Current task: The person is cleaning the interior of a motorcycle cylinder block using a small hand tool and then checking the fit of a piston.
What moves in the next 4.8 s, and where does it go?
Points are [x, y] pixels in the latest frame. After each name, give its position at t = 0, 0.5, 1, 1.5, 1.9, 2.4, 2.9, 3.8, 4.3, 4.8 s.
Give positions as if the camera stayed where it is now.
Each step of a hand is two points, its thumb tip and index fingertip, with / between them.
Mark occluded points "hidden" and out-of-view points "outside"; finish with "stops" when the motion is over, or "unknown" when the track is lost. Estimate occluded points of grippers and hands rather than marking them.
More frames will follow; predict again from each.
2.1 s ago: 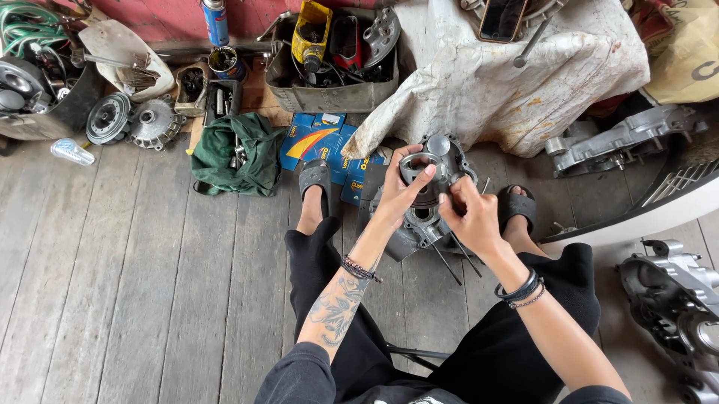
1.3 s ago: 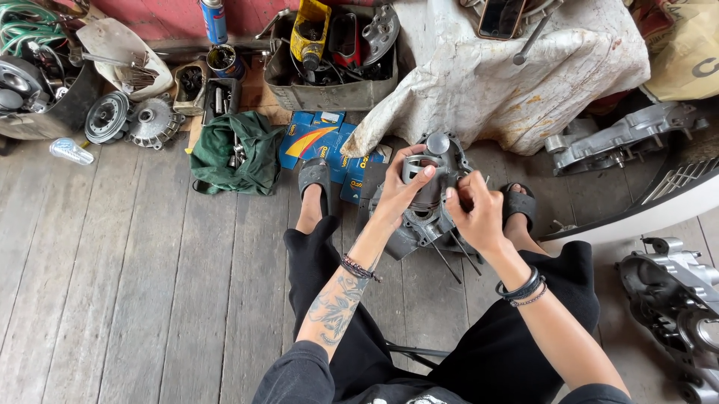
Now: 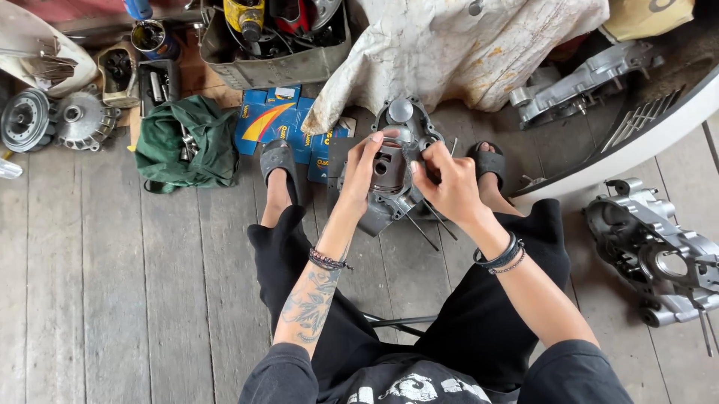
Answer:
silver metal piston: [388, 167] [388, 169] [372, 163] [345, 163] [368, 166] [387, 169] [393, 164] [385, 151] [385, 153] [391, 154]
black-handled cleaning brush: [431, 172] [424, 180] [406, 182] [390, 180] [404, 188] [427, 190] [447, 179] [445, 188] [444, 197] [457, 201]
left hand: [383, 134]/[399, 132] [381, 135]/[395, 135] [361, 132]/[375, 132] [329, 129]/[352, 130] [360, 128]/[378, 131] [378, 131]/[393, 131] [399, 145]/[395, 119] [403, 164]/[378, 113] [407, 172]/[383, 117] [410, 173]/[392, 116]
right hand: [417, 164]/[426, 165] [408, 174]/[416, 173] [391, 177]/[400, 175] [375, 175]/[384, 173] [387, 183]/[396, 182] [410, 182]/[420, 181] [430, 167]/[437, 167] [428, 176]/[432, 176] [423, 186]/[427, 185] [430, 187]/[430, 186]

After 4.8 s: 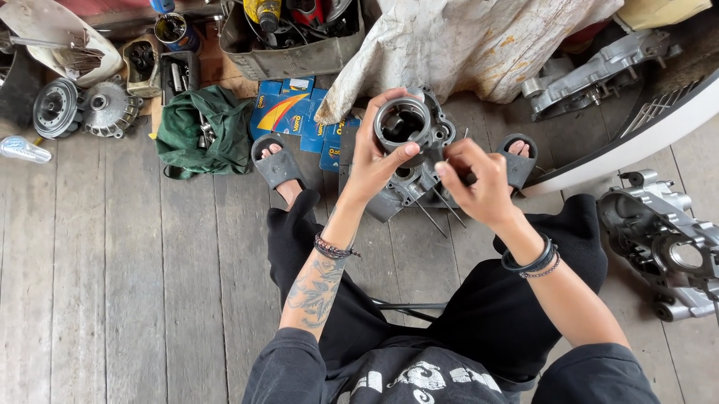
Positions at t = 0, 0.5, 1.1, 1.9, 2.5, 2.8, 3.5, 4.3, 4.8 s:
silver metal piston: [402, 127] [408, 125] [410, 127] [412, 129] [416, 133] [420, 133] [495, 114] [455, 133] [448, 138]
black-handled cleaning brush: [465, 176] [465, 170] [468, 169] [468, 171] [490, 168] [505, 150] [574, 133] [553, 123] [537, 120]
left hand: [420, 145]/[403, 90] [427, 148]/[403, 91] [429, 151]/[407, 92] [435, 154]/[410, 94] [443, 167]/[419, 97] [447, 158]/[429, 103] [527, 137]/[498, 85] [443, 106]/[461, 123] [445, 114]/[449, 128]
right hand: [439, 163]/[440, 162] [442, 159]/[449, 156] [445, 155]/[450, 154] [444, 161]/[448, 159] [467, 158]/[474, 157] [512, 141]/[507, 142] [588, 85]/[582, 97] [557, 103]/[524, 113] [530, 126]/[520, 125]

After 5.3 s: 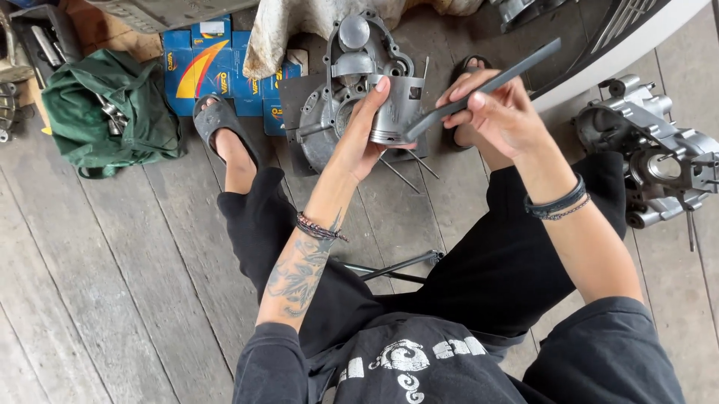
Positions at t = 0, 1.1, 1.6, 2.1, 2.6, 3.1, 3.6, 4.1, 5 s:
silver metal piston: [398, 110] [358, 117] [397, 143] [326, 113] [304, 105] [301, 102] [328, 122] [337, 118] [333, 113]
black-handled cleaning brush: [485, 86] [462, 104] [479, 104] [406, 78] [380, 57] [371, 59] [395, 64] [442, 60] [410, 86]
left hand: [386, 82]/[413, 90] [321, 100]/[354, 90] [361, 135]/[407, 124] [301, 84]/[342, 86] [269, 80]/[318, 84] [263, 80]/[316, 82] [298, 92]/[351, 96] [308, 93]/[347, 89] [329, 118]/[313, 65]
right hand: [472, 103]/[456, 99] [445, 121]/[427, 113] [458, 113]/[448, 116] [387, 89]/[369, 90] [351, 72]/[338, 77] [344, 70]/[336, 77] [374, 67]/[371, 79] [418, 67]/[408, 69] [408, 97]/[415, 79]

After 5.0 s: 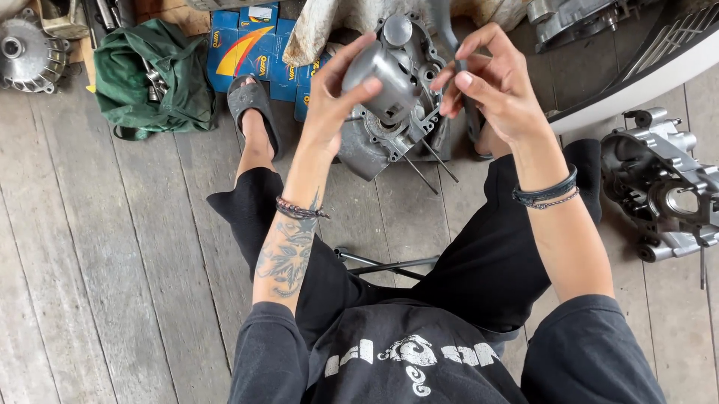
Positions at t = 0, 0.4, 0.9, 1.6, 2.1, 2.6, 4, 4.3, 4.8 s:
silver metal piston: [381, 84] [370, 96] [387, 109] [391, 110] [381, 97] [380, 102] [383, 96] [381, 96] [378, 99]
black-handled cleaning brush: [458, 65] [447, 99] [443, 101] [457, 85] [461, 72] [446, 82] [447, 80] [457, 69] [451, 69]
left hand: [378, 86]/[369, 37] [343, 59]/[384, 53] [375, 71]/[404, 60] [388, 81]/[411, 77] [384, 76]/[396, 54] [386, 76]/[396, 59] [366, 62]/[387, 44] [364, 65]/[391, 40] [362, 63]/[397, 62]
right hand: [456, 75]/[463, 60] [430, 97]/[427, 102] [417, 120]/[431, 106] [432, 103]/[443, 93] [424, 82]/[442, 71] [414, 96]/[432, 83] [408, 96]/[428, 84] [422, 78]/[442, 70] [416, 82]/[437, 71]

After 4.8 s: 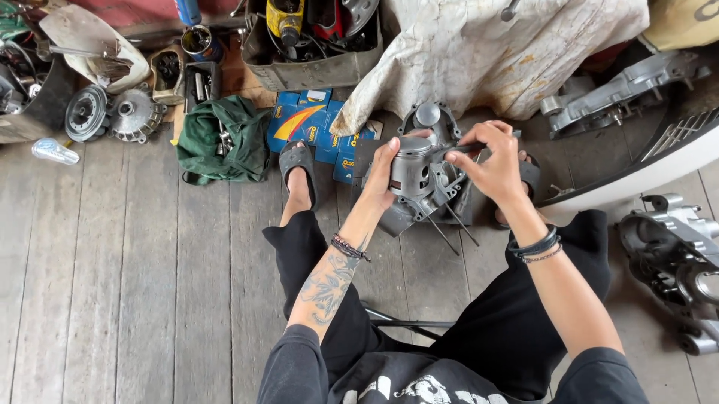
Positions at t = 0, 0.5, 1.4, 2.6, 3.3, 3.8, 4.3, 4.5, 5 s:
black-handled cleaning brush: [472, 147] [458, 157] [463, 150] [481, 137] [472, 144] stops
left hand: [401, 137]/[428, 139] [415, 148]/[426, 136] [409, 145]/[423, 136] [402, 147]/[425, 142] [415, 145]/[415, 115] [408, 145]/[423, 128] [411, 145]/[421, 128] [417, 142]/[428, 127] [420, 148]/[420, 120]
right hand: [442, 155]/[460, 148] [427, 171]/[445, 157] [435, 163]/[452, 150] [447, 147]/[467, 137] [440, 156]/[458, 144] [451, 154]/[467, 143] [445, 156]/[460, 144] [444, 160]/[461, 147] [447, 156]/[465, 148]

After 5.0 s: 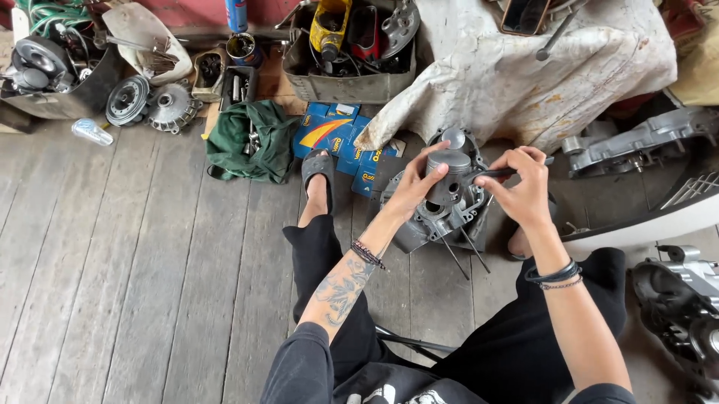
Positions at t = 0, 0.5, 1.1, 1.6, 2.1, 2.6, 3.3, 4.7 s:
black-handled cleaning brush: [503, 172] [507, 169] [499, 175] [501, 179] [509, 167] [508, 169] [513, 160] [515, 167]
left hand: [452, 167]/[454, 142] [445, 160]/[462, 153] [441, 161]/[455, 146] [445, 166]/[456, 153] [433, 154]/[457, 147] [442, 161]/[453, 141] [423, 152]/[451, 145] [443, 163]/[448, 141]

